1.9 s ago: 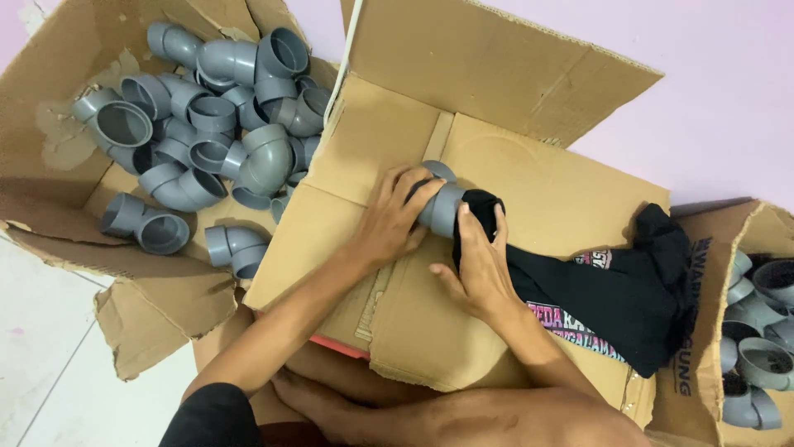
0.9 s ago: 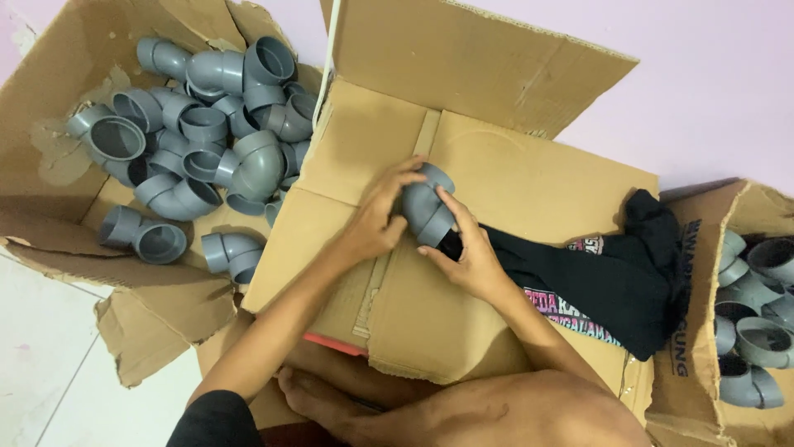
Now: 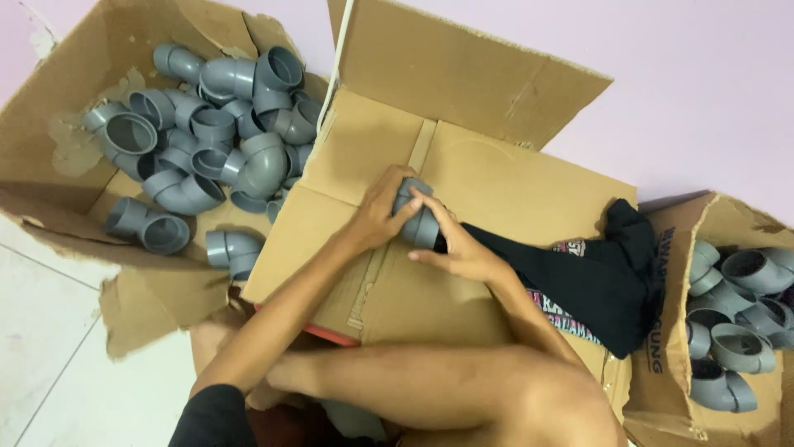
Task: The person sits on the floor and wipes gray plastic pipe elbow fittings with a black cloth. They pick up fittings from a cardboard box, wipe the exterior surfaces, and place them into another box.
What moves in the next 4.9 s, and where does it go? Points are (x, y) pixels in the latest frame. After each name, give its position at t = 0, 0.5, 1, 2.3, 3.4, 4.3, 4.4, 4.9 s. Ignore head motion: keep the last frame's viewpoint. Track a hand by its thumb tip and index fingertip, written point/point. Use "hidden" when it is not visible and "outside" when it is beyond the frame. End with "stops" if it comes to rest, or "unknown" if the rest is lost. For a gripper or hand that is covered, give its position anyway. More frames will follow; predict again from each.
gray plastic pipe elbow: (417, 215) (410, 215) (417, 223) (409, 219) (407, 221) (388, 211) stops
black printed cloth: (577, 283) (572, 283) (572, 277) (568, 276) (558, 276) stops
left hand: (422, 197)/(418, 181) (410, 187)/(404, 186) (422, 208)/(411, 199) (402, 188)/(400, 191) (396, 184)/(397, 201) (364, 164)/(372, 185) (370, 165)/(376, 186) (375, 166)/(375, 192)
right hand: (408, 259)/(411, 188) (414, 243)/(427, 199) (415, 254)/(424, 202) (427, 244)/(422, 201) (432, 240)/(416, 195) (452, 235)/(454, 192) (445, 233)/(453, 189) (415, 253)/(413, 253)

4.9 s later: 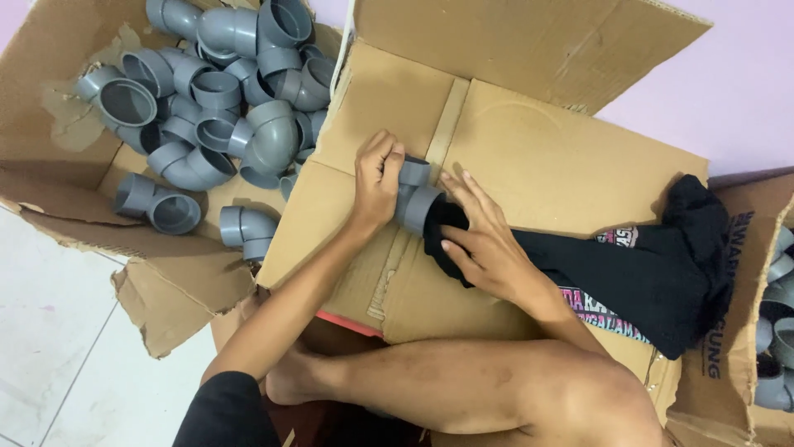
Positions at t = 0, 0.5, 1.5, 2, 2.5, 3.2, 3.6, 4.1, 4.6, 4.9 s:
gray plastic pipe elbow: (414, 196) (419, 198) (433, 207) (440, 222) (431, 201) (437, 195) (440, 198) (441, 185) (449, 165) (448, 159)
left hand: (397, 141)/(396, 170) (400, 143)/(401, 171) (412, 156)/(409, 187) (424, 174)/(417, 205) (412, 154)/(408, 184) (440, 166)/(423, 194) (436, 151)/(418, 180) (452, 211)/(424, 155) (453, 208)/(437, 146) (450, 186)/(432, 153)
right hand: (442, 242)/(439, 239) (441, 235)/(453, 232) (433, 240)/(425, 218) (427, 261)/(412, 238) (509, 199)/(500, 203) (429, 249)/(433, 237) (445, 225)/(466, 185) (471, 206)/(483, 205) (468, 210)/(477, 198) (453, 224)/(463, 209)

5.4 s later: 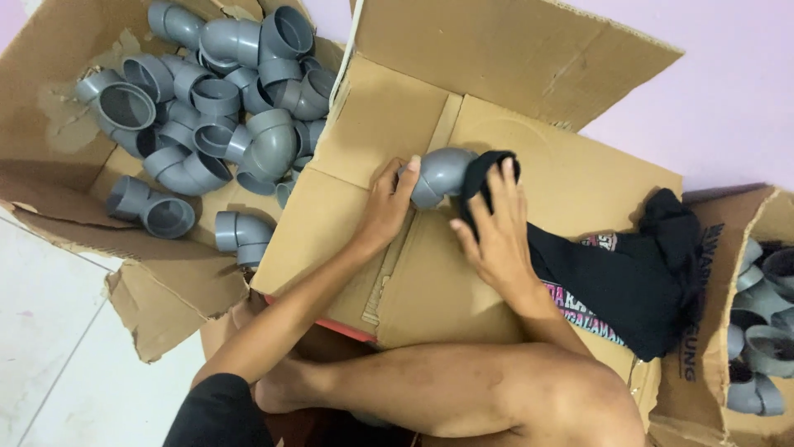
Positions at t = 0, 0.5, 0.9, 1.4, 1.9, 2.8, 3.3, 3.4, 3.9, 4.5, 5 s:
gray plastic pipe elbow: (440, 175) (437, 167) (442, 170) (437, 195) (450, 203) (461, 211) (467, 208) (470, 207) (463, 196) (453, 182) (452, 201)
left hand: (411, 158)/(415, 181) (401, 156)/(421, 175) (408, 155)/(424, 180) (451, 203)/(437, 181) (464, 240)/(459, 174) (455, 236)/(476, 190) (454, 237)/(478, 193) (457, 236)/(477, 190) (454, 227)/(462, 168) (454, 217)/(441, 164) (456, 236)/(453, 172)
right hand: (452, 221)/(468, 191) (447, 221)/(459, 194) (446, 219)/(456, 196) (449, 236)/(453, 198) (474, 206)/(476, 193) (489, 197)/(493, 176) (493, 203)/(509, 214) (503, 191)/(520, 216) (514, 187)/(503, 188) (459, 219)/(466, 180) (479, 201)/(480, 195)

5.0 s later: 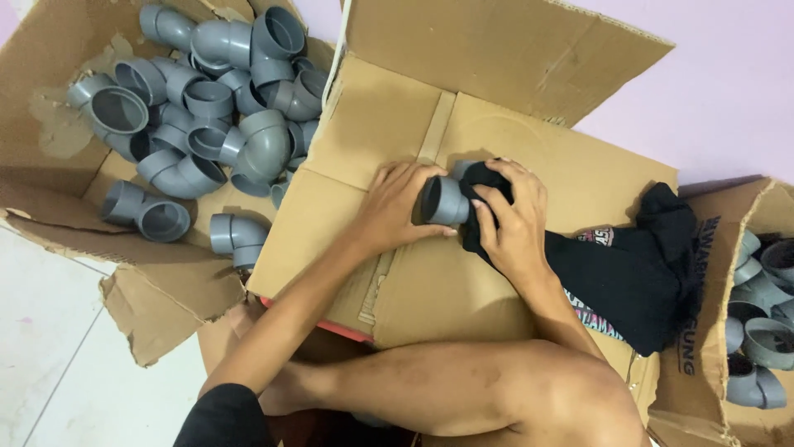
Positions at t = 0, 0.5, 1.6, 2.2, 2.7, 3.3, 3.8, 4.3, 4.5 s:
gray plastic pipe elbow: (447, 199) (439, 168) (432, 163) (437, 167) (431, 197) (438, 209) (459, 199) (621, 293) (756, 347)
black printed cloth: (598, 271) (595, 267) (597, 273) (598, 272) (596, 274) (599, 272) (619, 275) (605, 275) (605, 275)
left hand: (451, 233)/(447, 170) (449, 207)/(415, 163) (404, 157)/(425, 176) (410, 161)/(428, 174) (450, 199)/(425, 193) (454, 245)/(445, 181) (446, 234)/(449, 169) (578, 321)/(631, 262) (672, 343)/(778, 318)
right hand: (473, 199)/(474, 192) (468, 213)/(475, 182) (435, 232)/(448, 189) (462, 209)/(473, 179) (443, 246)/(449, 200) (457, 210)/(460, 198) (515, 189)/(521, 165) (638, 279)/(663, 258) (761, 339)/outside

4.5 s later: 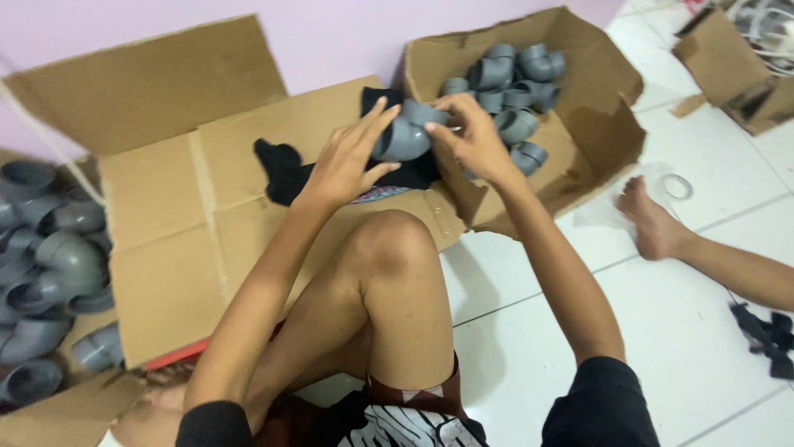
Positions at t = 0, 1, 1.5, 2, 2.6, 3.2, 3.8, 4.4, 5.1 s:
gray plastic pipe elbow: (408, 132) (486, 188) (492, 182) hidden hidden hidden hidden hidden hidden
black printed cloth: (354, 168) (354, 168) (354, 168) (354, 168) (354, 168) (354, 168) (354, 168) (356, 151) (365, 156)
gray plastic pipe elbow: (99, 348) (99, 348) (99, 348) (99, 348) (99, 348) (40, 315) (180, 206) (219, 184) (222, 178)
left hand: (394, 167)/(398, 109) (491, 175)/(480, 171) (396, 111)/(392, 122) (117, 304)/(112, 330) (101, 310)/(89, 326) (23, 299)/(43, 316) (194, 189)/(184, 202) (231, 167)/(208, 160) (236, 152)/(229, 145)
right hand: (427, 127)/(435, 111) (501, 177)/(510, 181) (479, 123)/(487, 126) (145, 321)/(150, 314) (109, 306)/(127, 296) (46, 329)/(48, 290) (204, 220)/(209, 184) (275, 162)/(287, 158) (282, 148)/(299, 149)

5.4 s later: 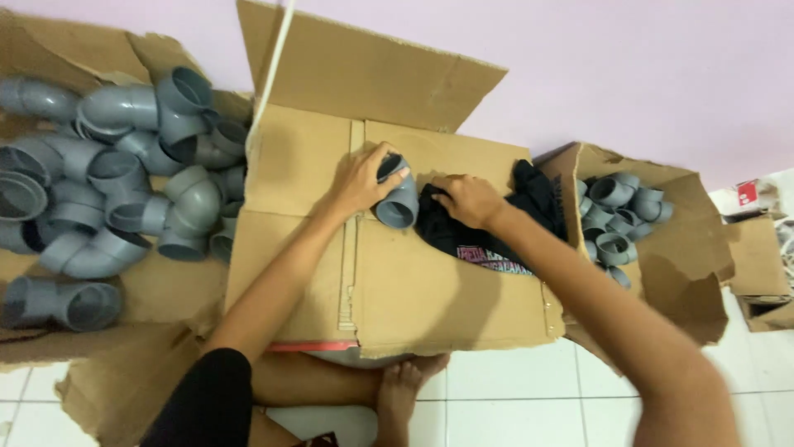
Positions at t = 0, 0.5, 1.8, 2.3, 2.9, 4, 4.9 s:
black printed cloth: (490, 230) (508, 216) (511, 228) stops
gray plastic pipe elbow: (396, 194) (407, 179) (406, 189) (407, 192) (411, 186) (409, 195) (409, 198)
left hand: (404, 172)/(397, 154) (390, 171)/(403, 152) (396, 174)/(399, 166) (396, 173)/(395, 176) (394, 167)/(400, 166) (406, 194)/(406, 173) (402, 198)/(405, 176)
right hand: (440, 195)/(435, 187) (447, 154)/(450, 147) (422, 211)/(414, 191) (396, 229)/(392, 201) (413, 211)/(406, 188) (412, 222)/(400, 198) (406, 234)/(394, 208)

